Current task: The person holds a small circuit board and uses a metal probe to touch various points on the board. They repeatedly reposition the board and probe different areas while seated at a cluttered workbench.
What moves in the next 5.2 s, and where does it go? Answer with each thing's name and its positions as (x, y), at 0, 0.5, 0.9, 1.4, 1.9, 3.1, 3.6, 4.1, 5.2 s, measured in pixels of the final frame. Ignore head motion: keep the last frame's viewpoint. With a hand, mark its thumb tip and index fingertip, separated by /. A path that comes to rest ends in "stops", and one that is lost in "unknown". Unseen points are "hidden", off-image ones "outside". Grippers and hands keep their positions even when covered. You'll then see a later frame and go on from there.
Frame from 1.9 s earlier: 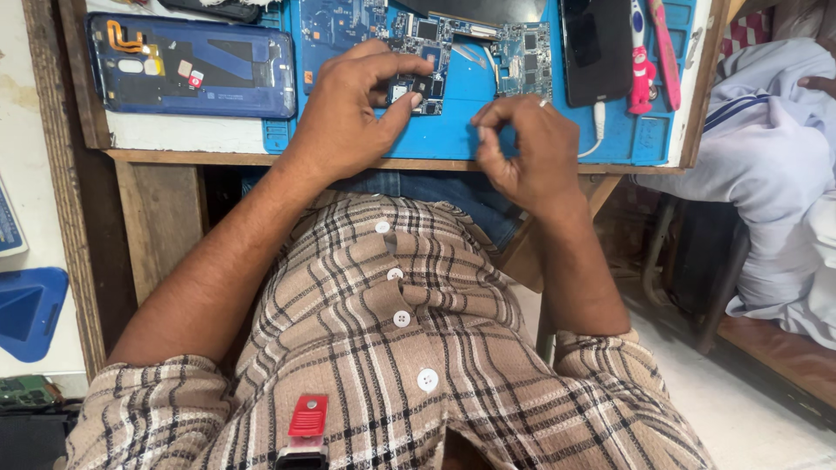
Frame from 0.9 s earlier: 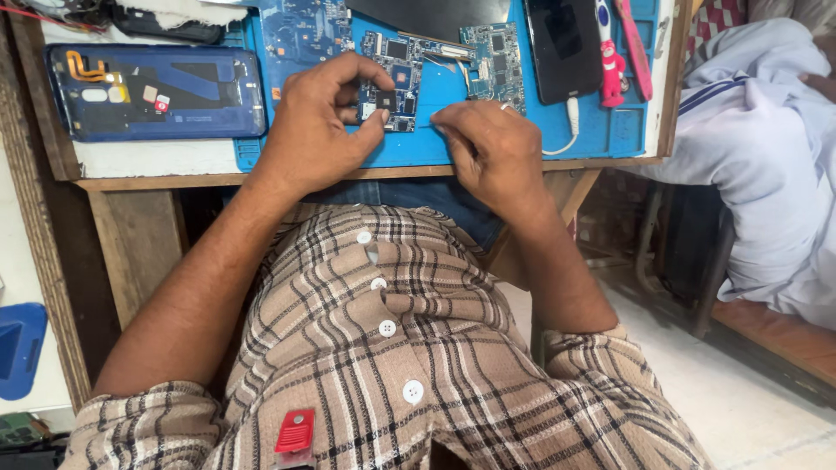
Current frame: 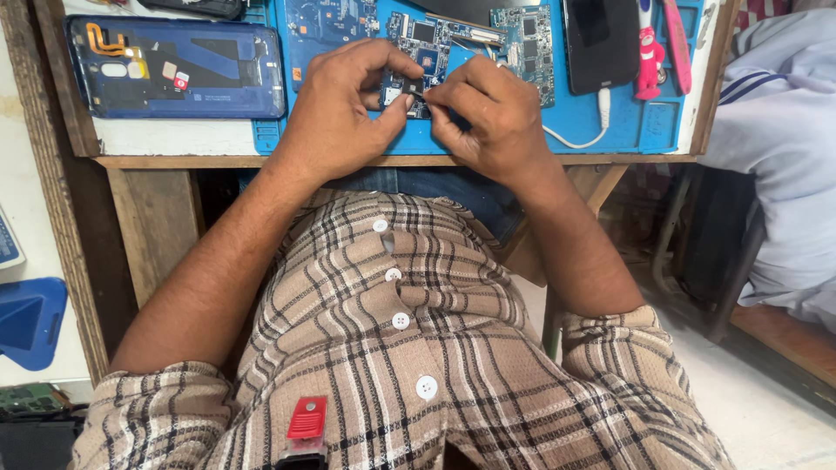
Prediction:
thin metal probe: (421, 95) (422, 90) (424, 87) (426, 89) (428, 87) (475, 65) (471, 68) (474, 72) (437, 79)
left hand: (405, 100)/(414, 74) (405, 99)/(414, 74) (408, 98)/(414, 75) (408, 99)/(414, 74) (409, 98)/(416, 72) (406, 101)/(413, 64) (406, 102)/(411, 67) (405, 100)/(414, 67) (403, 104)/(415, 12)
right hand: (434, 106)/(434, 96) (434, 101)/(436, 91) (435, 98)/(437, 87) (437, 101)/(436, 90) (437, 99)/(439, 89) (485, 74)/(489, 67) (481, 77)/(487, 68) (479, 77)/(483, 69) (447, 85)/(449, 74)

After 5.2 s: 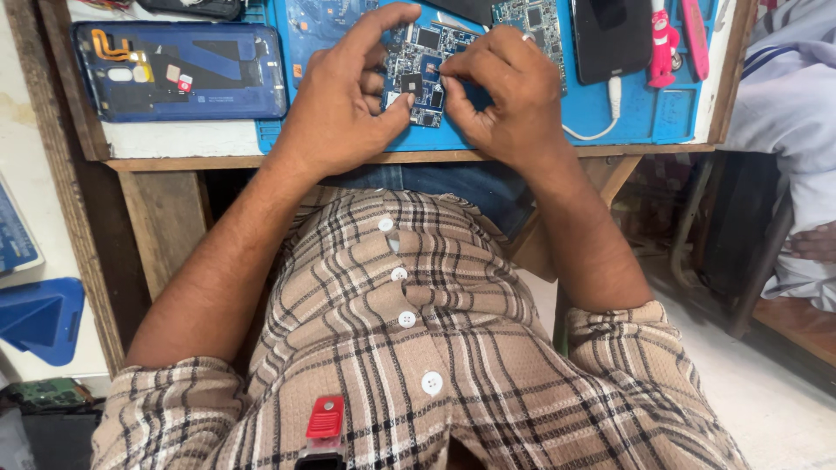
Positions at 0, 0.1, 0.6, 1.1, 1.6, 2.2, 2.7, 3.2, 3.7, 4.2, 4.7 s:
small blue circuit board with black chips: (417, 74) (418, 78) (415, 78) (417, 85) (415, 72) (415, 53) (418, 56) (418, 60) (415, 56) (407, 56) (409, 63)
left hand: (406, 99)/(414, 7) (410, 102)/(416, 8) (407, 101)/(413, 6) (398, 102)/(415, 12) (396, 80)/(403, 52) (390, 70)/(401, 43) (392, 72)/(404, 56) (391, 75)/(403, 51) (398, 70)/(402, 46) (392, 68)/(403, 24) (398, 73)/(403, 42)

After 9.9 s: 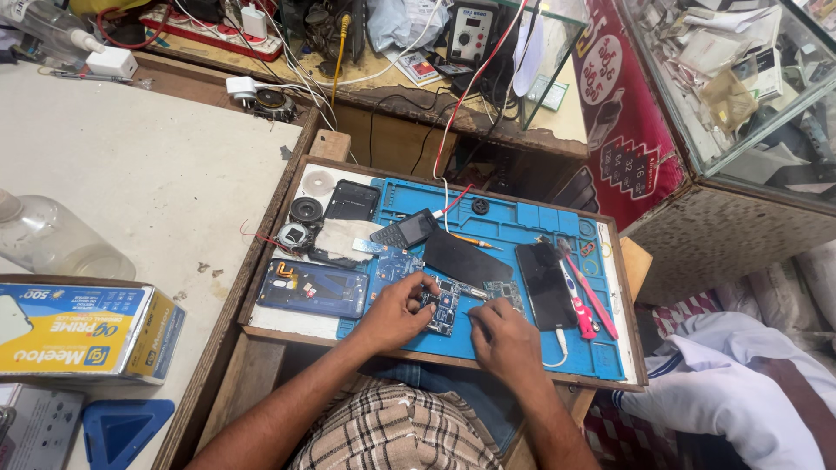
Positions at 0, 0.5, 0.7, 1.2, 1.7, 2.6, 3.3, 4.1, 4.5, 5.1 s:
left hand: (432, 310)/(435, 295) (431, 310)/(433, 297) (432, 309)/(434, 297) (433, 309)/(438, 298) (434, 310)/(437, 300) (434, 309)/(438, 301) (435, 312)/(442, 276) (437, 311)/(445, 279) (436, 310)/(445, 278) (435, 311)/(440, 265)

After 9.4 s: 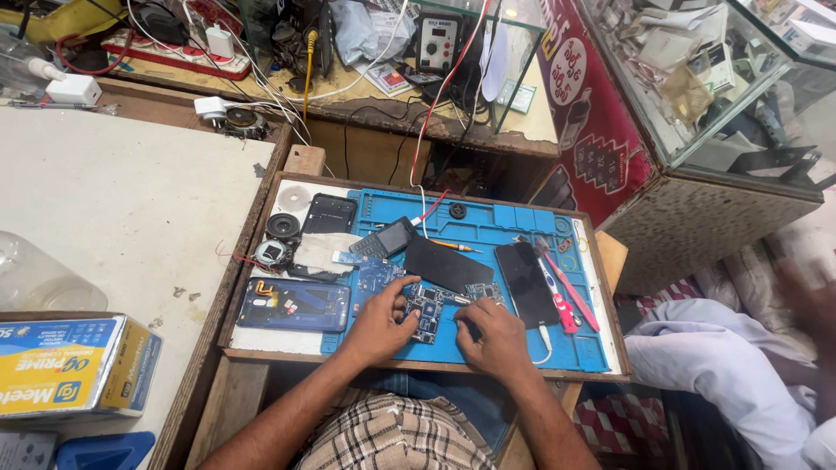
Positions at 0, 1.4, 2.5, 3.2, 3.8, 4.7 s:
right hand: (461, 324)/(459, 317) (462, 320)/(463, 313) (580, 254)/(591, 240) (578, 245)/(582, 225) (611, 282)/(622, 257) (473, 339)/(467, 324)

